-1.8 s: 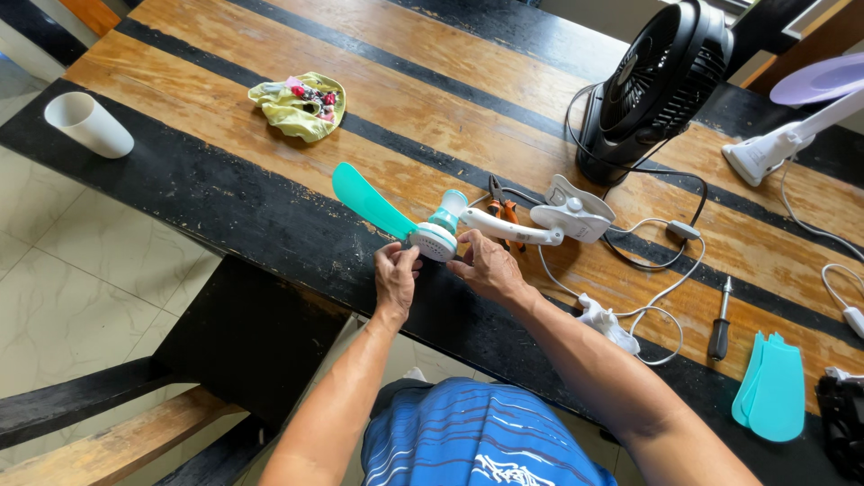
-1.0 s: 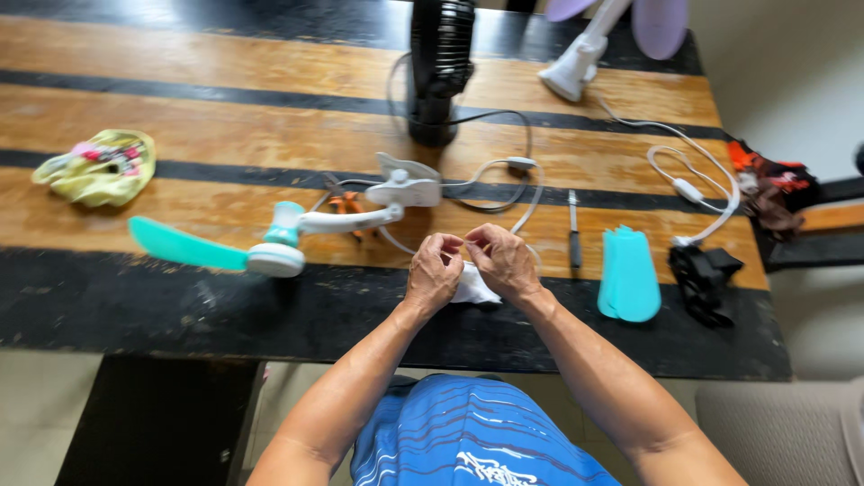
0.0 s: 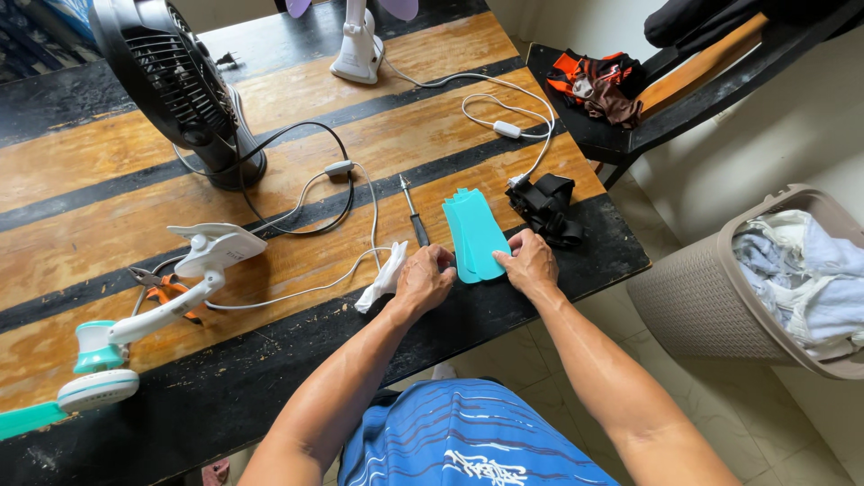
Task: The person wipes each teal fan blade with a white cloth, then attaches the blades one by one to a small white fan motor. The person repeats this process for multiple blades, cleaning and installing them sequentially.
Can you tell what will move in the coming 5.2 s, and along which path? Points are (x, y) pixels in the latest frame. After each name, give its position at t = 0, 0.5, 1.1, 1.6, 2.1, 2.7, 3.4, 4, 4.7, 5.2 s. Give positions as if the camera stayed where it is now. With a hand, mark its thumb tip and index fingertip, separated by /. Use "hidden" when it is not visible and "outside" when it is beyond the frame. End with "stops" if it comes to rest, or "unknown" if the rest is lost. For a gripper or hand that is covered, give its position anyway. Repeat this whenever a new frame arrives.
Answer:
teal fan blade: (479, 235) (469, 227) (326, 266) (283, 307) (236, 330) (184, 365) (165, 360) (162, 366) (163, 370) (173, 373)
white cloth: (383, 277) (383, 277) (383, 277) (376, 276) (280, 291) (222, 338) (252, 294) (263, 329) (248, 336) (227, 343)
left hand: (452, 271)/(447, 259) (437, 263)/(434, 254) (324, 255)/(344, 254) (283, 320)/(290, 294) (175, 320)/(235, 304) (130, 356)/(178, 338) (134, 368)/(172, 340) (154, 375)/(154, 344) (87, 372)/(169, 349) (103, 368)/(174, 348)
right hand: (496, 255)/(512, 247) (491, 232)/(499, 237) (371, 262)/(371, 252) (376, 276)/(367, 269) (232, 318)/(215, 304) (148, 398)/(101, 378) (177, 324)/(166, 303) (185, 340)/(196, 323) (148, 388)/(140, 372) (111, 403)/(119, 373)

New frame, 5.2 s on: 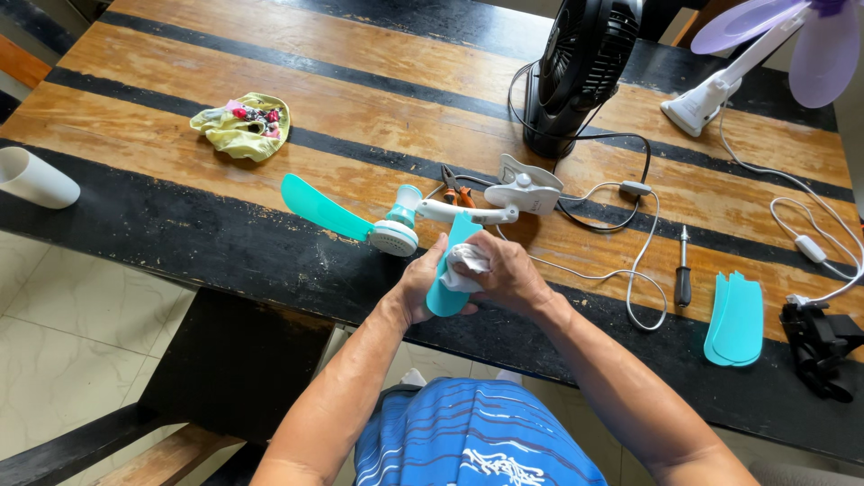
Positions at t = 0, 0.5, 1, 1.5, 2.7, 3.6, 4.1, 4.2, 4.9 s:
teal fan blade: (454, 266) (461, 270) (458, 272) (461, 265) (456, 263) (461, 280) (460, 279) (460, 279) (459, 249)
white cloth: (466, 266) (485, 226) (476, 236) (496, 220) (478, 265) (515, 235) (516, 235) (519, 237) (476, 277)
left hand: (442, 234)/(481, 249) (453, 237)/(488, 250) (453, 233)/(490, 250) (453, 235)/(488, 248) (456, 244)/(475, 238) (458, 248)/(489, 265) (457, 248)/(487, 260) (458, 244)/(489, 258) (444, 221)/(478, 227)
right hand: (457, 265)/(467, 246) (474, 230)/(488, 217) (467, 231)/(486, 219) (481, 218)/(498, 214) (470, 265)/(481, 249) (493, 230)/(500, 220) (495, 233)/(505, 223) (497, 234)/(509, 225) (467, 279)/(476, 265)

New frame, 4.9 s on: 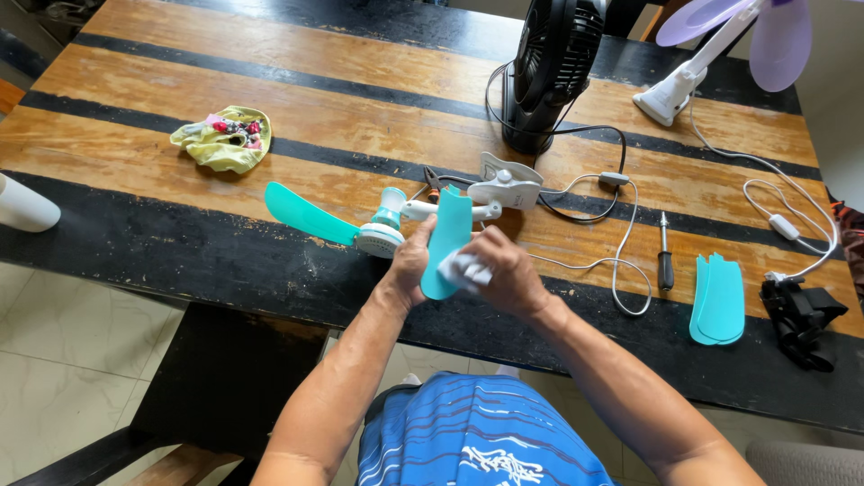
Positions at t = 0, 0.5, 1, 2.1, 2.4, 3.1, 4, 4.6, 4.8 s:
teal fan blade: (447, 244) (446, 254) (442, 250) (452, 262) (440, 250) (423, 228) (443, 259) (457, 269) (443, 264)
white cloth: (464, 270) (469, 251) (448, 272) (474, 234) (462, 275) (456, 277) (483, 229) (484, 226) (473, 230)
left hand: (431, 218)/(464, 222) (432, 221)/(467, 226) (426, 217)/(466, 222) (442, 226)/(471, 226) (434, 224)/(442, 210) (393, 197)/(429, 196) (452, 245)/(460, 213) (457, 231)/(476, 237) (442, 217)/(470, 240)
right hand: (456, 273)/(464, 258) (457, 253)/(466, 240) (436, 272)/(441, 257) (458, 214)/(466, 213) (443, 264)/(449, 256) (443, 278)/(446, 260) (469, 217)/(474, 209) (467, 207)/(473, 200) (456, 218)/(463, 211)

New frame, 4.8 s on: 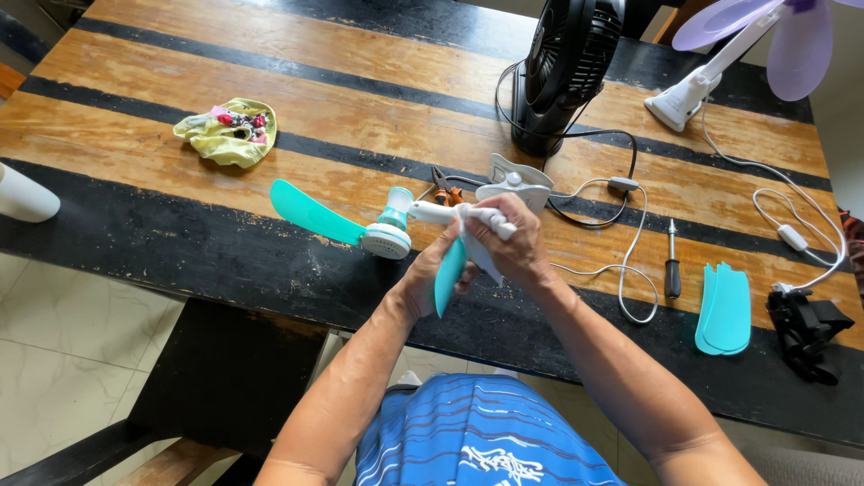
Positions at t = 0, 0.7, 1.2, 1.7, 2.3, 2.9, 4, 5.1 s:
teal fan blade: (451, 267) (451, 262) (444, 255) (440, 253) (432, 245) (446, 257) (441, 243) (442, 227)
white cloth: (483, 234) (472, 238) (463, 263) (464, 279) (459, 296) (467, 260) (456, 257) (476, 258)
left hand: (452, 219)/(479, 243) (441, 216)/(476, 226) (435, 216)/(470, 218) (427, 215)/(464, 215) (415, 206)/(456, 206) (439, 211)/(465, 218) (428, 210)/(460, 213) (421, 209)/(458, 200)
right hand: (466, 221)/(474, 213) (457, 243)/(467, 232) (452, 259)/(453, 243) (449, 272)/(450, 256) (447, 292)/(442, 277) (446, 250)/(447, 232) (443, 255)/(444, 239) (460, 255)/(463, 240)

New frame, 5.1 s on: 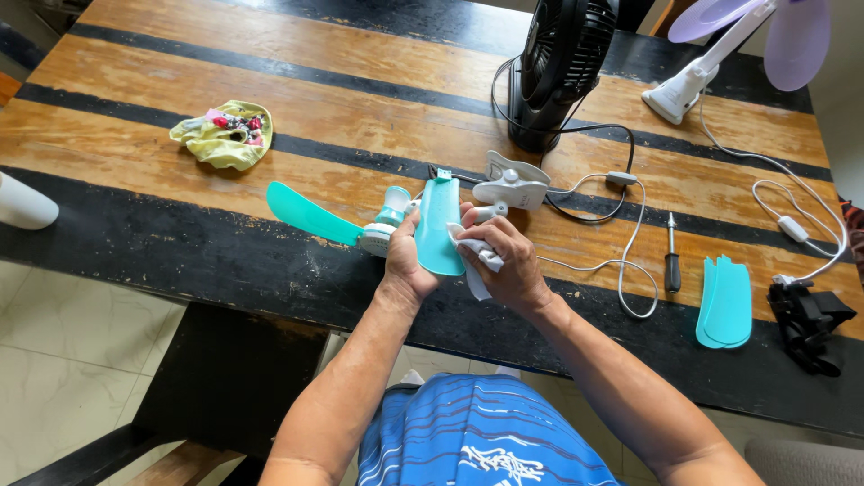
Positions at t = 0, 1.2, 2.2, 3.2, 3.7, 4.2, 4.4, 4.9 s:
teal fan blade: (440, 225) (458, 248) (481, 275) (481, 235) (433, 186) (411, 188) (410, 191) (410, 196)
white cloth: (474, 257) (492, 237) (544, 305) (552, 287) stops
small white and teal clip fan: (396, 213) (396, 213) (396, 213) (396, 213) (409, 219) (414, 224) stops
left hand: (419, 207)/(457, 198) (440, 227)/(463, 228) (464, 259)/(484, 258) (437, 270)/(464, 280) (373, 245)/(375, 252) (376, 237)/(379, 245) stops
right hand: (458, 254)/(461, 238) (475, 216)/(482, 210) (529, 299)/(532, 286) (482, 268)/(481, 259) (418, 230)/(420, 224) (399, 228)/(402, 222) stops

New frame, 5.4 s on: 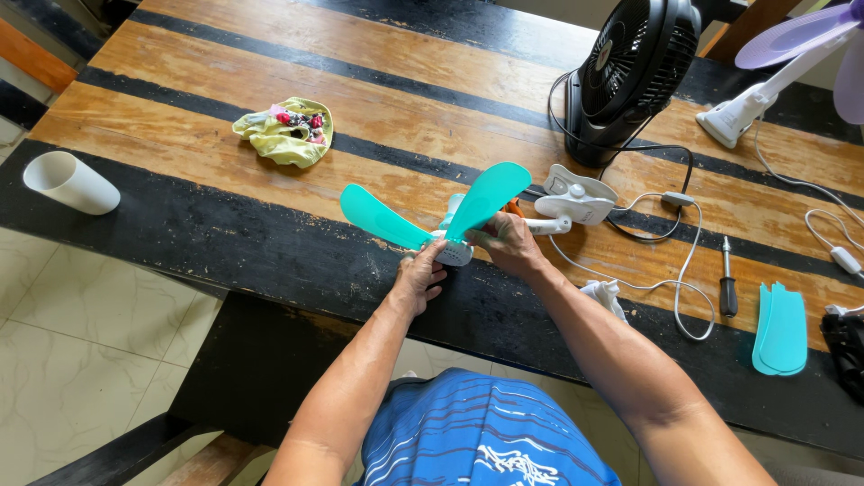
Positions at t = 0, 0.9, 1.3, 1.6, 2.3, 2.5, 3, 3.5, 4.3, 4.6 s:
teal fan blade: (486, 198) (476, 205) (478, 211) (477, 214) (478, 208) (478, 208) (478, 209) (478, 209) (477, 212) (469, 217)

